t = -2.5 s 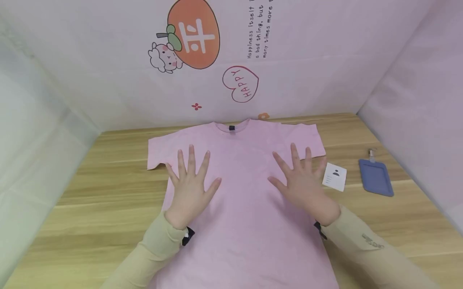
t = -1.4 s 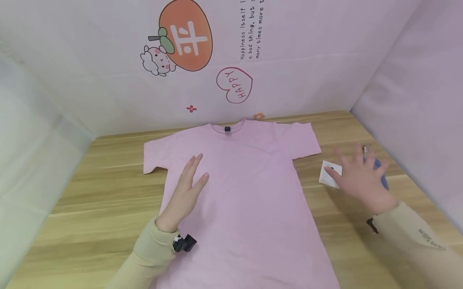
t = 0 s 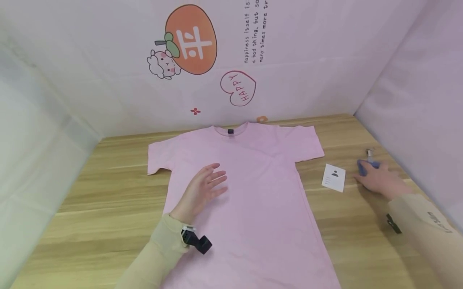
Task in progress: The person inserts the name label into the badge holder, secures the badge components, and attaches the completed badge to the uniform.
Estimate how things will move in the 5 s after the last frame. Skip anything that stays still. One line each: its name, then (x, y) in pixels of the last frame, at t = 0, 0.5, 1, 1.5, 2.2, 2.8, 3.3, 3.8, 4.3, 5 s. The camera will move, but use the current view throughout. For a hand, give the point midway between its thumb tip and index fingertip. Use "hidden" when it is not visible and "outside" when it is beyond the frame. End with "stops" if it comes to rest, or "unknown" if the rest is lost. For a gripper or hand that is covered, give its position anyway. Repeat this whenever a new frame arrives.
blue badge holder frame with clear window: (371, 170) (368, 177) (363, 169) (357, 160) (329, 169) (299, 173) (275, 180) (266, 189) (258, 191) (248, 194)
solid blue badge holder back plate: (371, 170) (368, 177) (363, 169) (357, 160) (329, 169) (299, 173) (275, 180) (266, 189) (258, 191) (248, 194)
metal badge clip with clear strap: (370, 153) (361, 154) (354, 156) (336, 141) (314, 138) (284, 143) (260, 151) (249, 158) (250, 160) (243, 158)
left hand: (221, 168) (226, 169) (227, 170) (228, 171) (234, 173) (239, 172) (242, 170) stops
right hand: (364, 168) (368, 173) (372, 165) (365, 157) (337, 157) (305, 163) (281, 169) (270, 177) (261, 181) (256, 184)

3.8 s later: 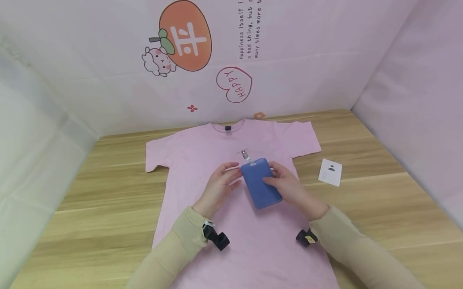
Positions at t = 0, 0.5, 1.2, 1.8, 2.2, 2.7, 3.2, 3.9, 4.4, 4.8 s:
blue badge holder frame with clear window: (261, 184) (253, 187) (243, 190) (247, 203) (248, 206) (252, 199) (250, 200) (251, 205) (250, 204) (260, 199)
solid blue badge holder back plate: (261, 184) (253, 187) (243, 190) (247, 203) (248, 206) (252, 199) (250, 200) (251, 205) (250, 204) (260, 199)
metal badge clip with clear strap: (245, 154) (245, 156) (238, 154) (254, 165) (255, 171) (256, 169) (255, 166) (252, 171) (253, 166) (259, 163)
left hand: (243, 167) (241, 166) (241, 166) (251, 175) (255, 180) (260, 181) (259, 178) (259, 181) (255, 181) (261, 176)
right hand: (266, 173) (257, 177) (253, 180) (260, 162) (258, 166) (259, 164) (257, 165) (255, 168) (257, 165) (264, 160)

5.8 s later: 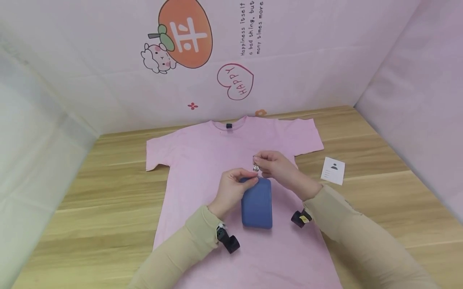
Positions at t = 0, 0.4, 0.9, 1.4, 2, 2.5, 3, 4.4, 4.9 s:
blue badge holder frame with clear window: (257, 203) (256, 203) (259, 204) (262, 205) (254, 206) (253, 207) (247, 205) (237, 202) (238, 203)
solid blue badge holder back plate: (257, 203) (256, 203) (259, 204) (262, 205) (254, 206) (253, 207) (247, 205) (237, 202) (238, 203)
metal badge clip with clear strap: (256, 167) (255, 168) (258, 166) (262, 166) (263, 166) (267, 165) (272, 165) (269, 178) (267, 179)
left hand: (262, 177) (261, 179) (262, 179) (263, 178) (261, 181) (261, 185) (254, 182) (243, 181) (243, 181)
right hand: (260, 163) (259, 164) (262, 161) (265, 161) (266, 162) (269, 161) (275, 161) (272, 174) (271, 174)

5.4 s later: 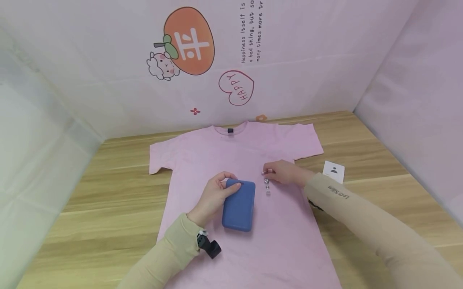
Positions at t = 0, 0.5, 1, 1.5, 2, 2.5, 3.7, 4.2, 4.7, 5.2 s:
blue badge holder frame with clear window: (239, 205) (238, 204) (238, 203) (240, 202) (240, 202) (241, 203) (244, 194) stops
solid blue badge holder back plate: (239, 205) (238, 204) (238, 203) (240, 202) (240, 202) (241, 203) (244, 194) stops
right hand: (270, 177) (271, 173) (273, 165) (269, 165) (258, 176) (256, 180) (264, 175) stops

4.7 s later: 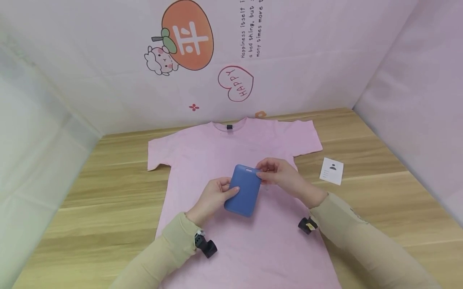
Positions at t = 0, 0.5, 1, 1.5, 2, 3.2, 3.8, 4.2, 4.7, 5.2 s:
solid blue badge holder back plate: (242, 190) (243, 191) (244, 191) (244, 189) (244, 188) (245, 179) (246, 177) (248, 176) (251, 175) (255, 171)
right hand: (261, 173) (262, 174) (262, 174) (262, 174) (262, 173) (266, 168) (269, 167) (271, 167) (274, 166) (278, 162)

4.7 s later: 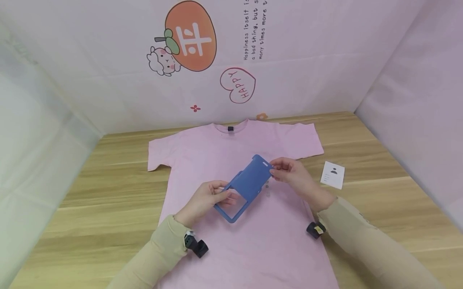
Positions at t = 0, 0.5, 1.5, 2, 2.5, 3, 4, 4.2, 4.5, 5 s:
blue badge holder frame with clear window: (237, 197) (236, 197) (209, 186) (200, 184) (199, 184) (200, 184) (202, 186) (203, 186) stops
solid blue badge holder back plate: (252, 177) (256, 173) (251, 177) (243, 194) (240, 199) stops
left hand: (239, 191) (237, 191) (209, 181) (200, 180) (199, 179) (200, 180) (203, 182) (204, 183) stops
right hand: (275, 169) (280, 165) (272, 165) (258, 179) (254, 183) (253, 181) (257, 177) (259, 176) (264, 173) (278, 168)

